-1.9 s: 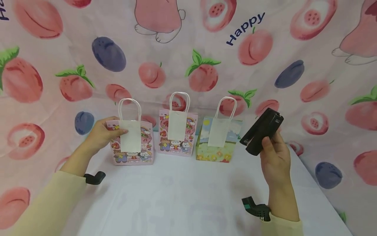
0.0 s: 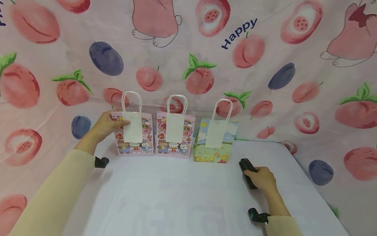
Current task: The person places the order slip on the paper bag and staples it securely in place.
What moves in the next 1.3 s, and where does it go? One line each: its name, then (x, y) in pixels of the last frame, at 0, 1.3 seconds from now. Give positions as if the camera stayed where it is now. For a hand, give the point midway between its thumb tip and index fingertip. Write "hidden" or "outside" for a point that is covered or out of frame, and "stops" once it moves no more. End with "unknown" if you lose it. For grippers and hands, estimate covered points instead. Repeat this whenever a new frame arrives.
left hand: (131, 118) (115, 123)

